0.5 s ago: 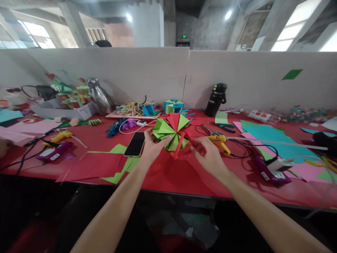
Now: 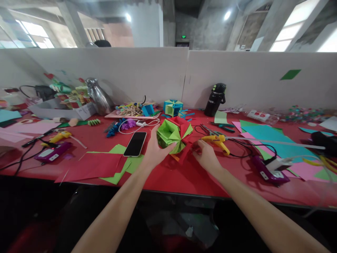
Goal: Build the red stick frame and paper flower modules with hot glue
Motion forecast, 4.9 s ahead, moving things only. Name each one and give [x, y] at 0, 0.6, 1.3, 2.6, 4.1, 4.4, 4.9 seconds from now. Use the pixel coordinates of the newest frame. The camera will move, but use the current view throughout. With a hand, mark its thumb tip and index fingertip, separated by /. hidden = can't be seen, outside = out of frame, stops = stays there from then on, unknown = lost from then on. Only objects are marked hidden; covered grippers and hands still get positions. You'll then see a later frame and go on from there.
red and green paper flower wheel on red stick frame: [175, 136] [172, 133] [173, 135] [172, 133] [166, 136] [166, 136] [174, 136]
left hand: [176, 145]/[162, 125] [170, 139]/[158, 130] [172, 146]/[160, 130] [170, 143]/[157, 131] [157, 148]/[152, 144] [167, 155]/[159, 157] [163, 145]/[163, 147]
right hand: [194, 150]/[193, 149] [187, 151]/[189, 151] [193, 147]/[193, 146] [197, 143]/[198, 138] [190, 151]/[189, 144] [186, 153]/[184, 136] [190, 151]/[185, 140]

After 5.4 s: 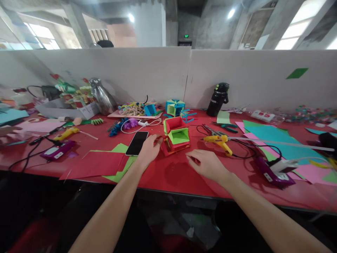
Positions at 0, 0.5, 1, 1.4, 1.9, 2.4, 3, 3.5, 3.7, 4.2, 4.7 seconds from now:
red and green paper flower wheel on red stick frame: [176, 135] [176, 135] [176, 135] [177, 135] [177, 137] [178, 140] stops
right hand: [190, 158]/[185, 156] [189, 157]/[184, 148] [189, 154]/[184, 144] [189, 154]/[187, 140] [198, 144]/[195, 140] [194, 147]/[193, 139] [193, 145]/[192, 142] [193, 145]/[192, 143] [194, 145]/[194, 146] [192, 146]/[192, 143] [195, 145]/[194, 147]

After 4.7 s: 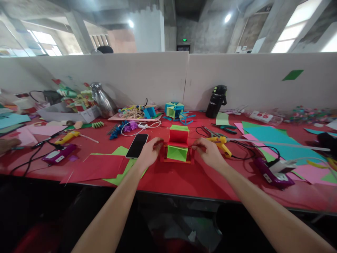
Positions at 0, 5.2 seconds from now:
left hand: [162, 144]/[165, 142] [97, 198]/[107, 184]

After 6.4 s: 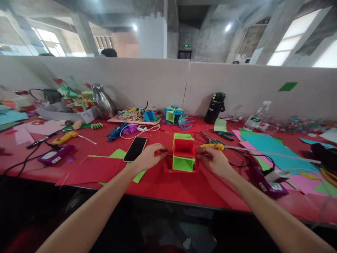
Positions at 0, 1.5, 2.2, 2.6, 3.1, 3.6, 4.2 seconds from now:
red and green paper flower wheel on red stick frame: [183, 153] [181, 147] [181, 148] [180, 147] [175, 149] stops
left hand: [167, 153]/[168, 153] [165, 149]/[166, 148] [166, 149]/[168, 150] [165, 149]/[166, 148] [161, 149]/[166, 142] [160, 151]/[167, 146] [173, 170]/[164, 144]
right hand: [199, 156]/[196, 155] [194, 158]/[191, 149] [191, 153]/[188, 155] [197, 155]/[195, 142] [194, 153]/[194, 154] [191, 156]/[191, 157] [186, 162]/[189, 164]

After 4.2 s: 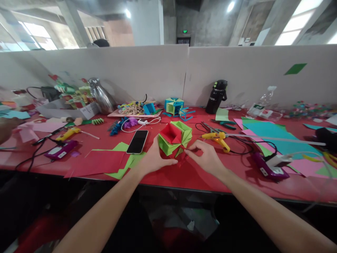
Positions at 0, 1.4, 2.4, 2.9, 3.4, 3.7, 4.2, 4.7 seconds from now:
red and green paper flower wheel on red stick frame: [174, 139] [190, 117] [194, 102] stops
left hand: [175, 159]/[165, 134] [163, 141]/[153, 124] [166, 162]/[166, 166] unknown
right hand: [187, 150]/[190, 153] [204, 129]/[205, 133] [206, 95]/[208, 101] [169, 120]/[167, 113] unknown

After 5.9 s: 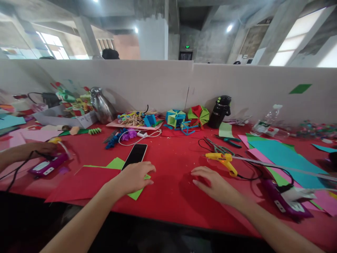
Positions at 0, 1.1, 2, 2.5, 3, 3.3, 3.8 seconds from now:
large red paper sheet: [180, 133] [176, 131] [164, 121] [168, 189] [173, 187] [176, 186] [176, 186]
yellow hot glue gun: [223, 160] [223, 160] [223, 160] [223, 160] [223, 158] [230, 156] [230, 155]
left hand: [153, 180]/[154, 175] [171, 189]/[168, 190] [163, 163]/[164, 151] [147, 166]/[148, 152] unknown
right hand: [196, 182]/[191, 177] [175, 134]/[176, 130] [179, 125]/[175, 121] [184, 233]/[177, 209] [225, 168]/[234, 169] [231, 164]/[236, 162] [232, 162]/[236, 160]

